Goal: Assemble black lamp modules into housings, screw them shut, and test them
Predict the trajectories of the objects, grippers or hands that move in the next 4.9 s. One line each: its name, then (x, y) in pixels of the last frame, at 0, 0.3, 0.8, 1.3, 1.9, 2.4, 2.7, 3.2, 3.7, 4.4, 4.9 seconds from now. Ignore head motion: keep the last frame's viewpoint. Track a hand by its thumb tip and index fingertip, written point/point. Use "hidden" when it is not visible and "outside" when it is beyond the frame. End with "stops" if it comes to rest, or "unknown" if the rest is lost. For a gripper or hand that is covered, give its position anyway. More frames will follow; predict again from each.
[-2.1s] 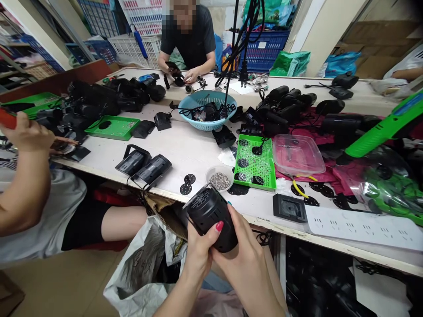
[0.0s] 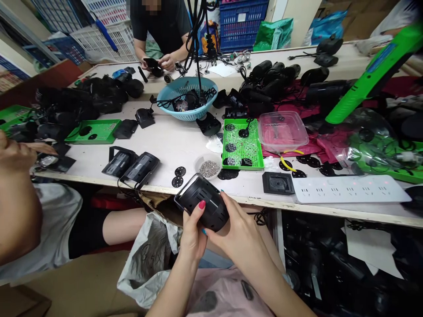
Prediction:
black lamp unit with bracket and cord: (203, 203) (203, 205) (206, 205) (208, 215) (228, 234) (232, 240) (233, 238) (209, 202) (206, 207) (219, 213) (232, 219)
green electric screwdriver: (370, 77) (370, 77) (370, 77) (370, 77) (370, 77) (370, 77) (370, 77) (370, 77) (370, 77) (403, 118) (409, 182)
left hand: (203, 200)/(198, 192) (212, 206)/(199, 191) (221, 211)/(203, 197) (210, 206)/(208, 195) (238, 231)/(234, 204) (244, 252)/(237, 214) (244, 248)/(238, 213) (206, 196)/(210, 190) (206, 203)/(207, 193) (216, 208)/(219, 197) (232, 216)/(233, 203)
right hand: (213, 226)/(220, 191) (215, 225)/(222, 193) (216, 224)/(223, 195) (216, 238)/(233, 191) (233, 251)/(231, 213) (239, 224)/(230, 205) (240, 220)/(232, 208) (238, 229)/(235, 225) (236, 235)/(233, 229) (371, 117)/(388, 108) unknown

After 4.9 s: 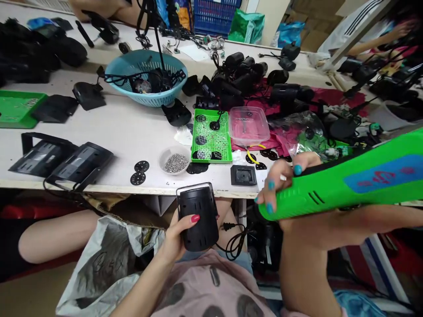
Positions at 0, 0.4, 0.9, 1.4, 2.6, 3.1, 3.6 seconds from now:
black lamp unit with bracket and cord: (198, 217) (201, 227) (201, 227) (202, 231) (192, 217) (186, 211) (185, 213)
green electric screwdriver: (344, 183) (329, 235) (310, 240) (299, 237) hidden hidden (305, 263)
left hand: (197, 215)/(201, 200) (203, 223)/(201, 209) (204, 221)/(204, 211) (205, 225)/(204, 215) (196, 211)/(196, 202) (190, 204)/(192, 198) (188, 208)/(189, 199)
right hand: (405, 200)/(306, 173) (325, 223)/(285, 207) (304, 237)/(271, 216) (315, 247)/(270, 220) unknown

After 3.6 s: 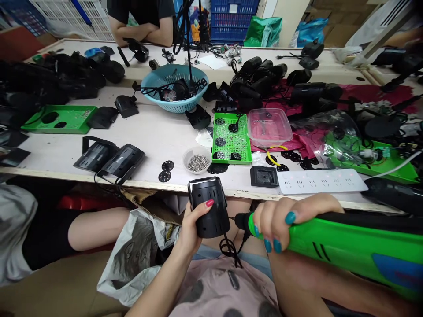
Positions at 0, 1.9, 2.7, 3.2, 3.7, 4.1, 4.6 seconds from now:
black lamp unit with bracket and cord: (210, 207) (203, 206) (227, 220) (237, 242) (246, 258) (248, 256) (250, 247)
green electric screwdriver: (344, 247) (344, 90) stops
left hand: (213, 202)/(212, 195) (202, 193)/(184, 177) (223, 216)/(219, 206) (224, 229)/(238, 230) (229, 242)/(249, 248) (232, 243)/(250, 245) (236, 240)/(247, 232)
right hand: (338, 234)/(302, 227) (266, 235)/(255, 236) (298, 177)/(292, 178) (292, 183)/(292, 180) (293, 187)/(292, 180) (293, 186)/(292, 179) (291, 177)/(289, 175)

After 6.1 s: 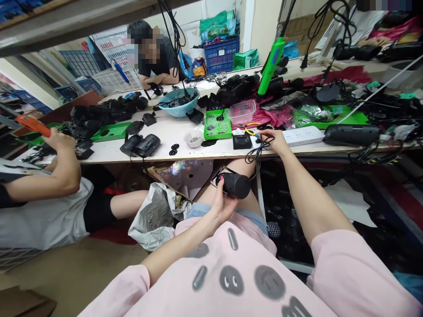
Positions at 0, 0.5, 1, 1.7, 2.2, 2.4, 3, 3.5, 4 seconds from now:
black lamp unit with bracket and cord: (233, 184) (234, 185) (234, 185) (231, 170) (233, 164) (235, 161) (232, 158) stops
green electric screwdriver: (270, 67) (270, 67) (270, 67) (270, 67) (281, 69) (271, 79) (257, 92) (248, 89) (270, 88)
left hand: (222, 179)/(231, 177) (223, 179)/(232, 177) (223, 179)/(232, 177) (216, 160)/(226, 158) unknown
right hand: (257, 136)/(257, 136) (257, 136)/(257, 135) (256, 136)/(257, 136) (266, 76)/(273, 70) (271, 75)/(274, 77) (294, 64)/(274, 76) (255, 102)/(249, 111) (241, 104)/(239, 112) (277, 90)/(270, 99)

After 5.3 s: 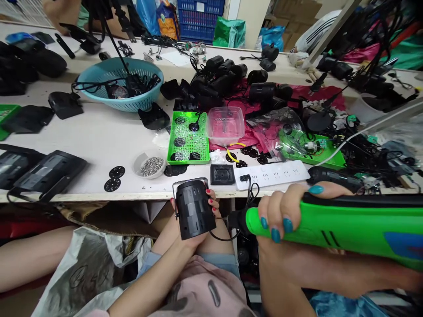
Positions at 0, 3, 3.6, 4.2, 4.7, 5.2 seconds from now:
black lamp unit with bracket and cord: (194, 210) (199, 200) (200, 194) (196, 201) (191, 187) (191, 190)
green electric screwdriver: (340, 227) (309, 218) (294, 192) (306, 115) (273, 59) (273, 59)
left hand: (173, 192)/(205, 185) (189, 186)/(211, 187) (197, 193)/(197, 179) (182, 187)/(201, 188) (236, 174)/(228, 164) unknown
right hand: (361, 228)/(311, 205) (291, 212)/(244, 204) (342, 208)/(254, 176) (288, 137)/(314, 116) (189, 230)/(186, 178) (191, 212)/(197, 160)

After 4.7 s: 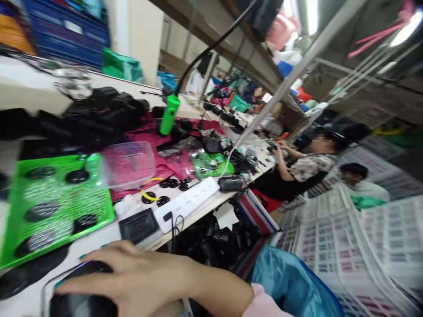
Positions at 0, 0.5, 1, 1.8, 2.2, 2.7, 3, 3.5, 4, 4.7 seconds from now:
black lamp unit with bracket and cord: (79, 298) (74, 310) outside outside outside outside outside outside outside outside
black half-shell housing cover: (85, 292) (88, 294) (93, 277) (77, 295) (83, 287) stops
right hand: outside/(66, 288) outside/(85, 246) (101, 311)/(83, 256) (105, 293)/(95, 287) outside outside outside outside outside outside

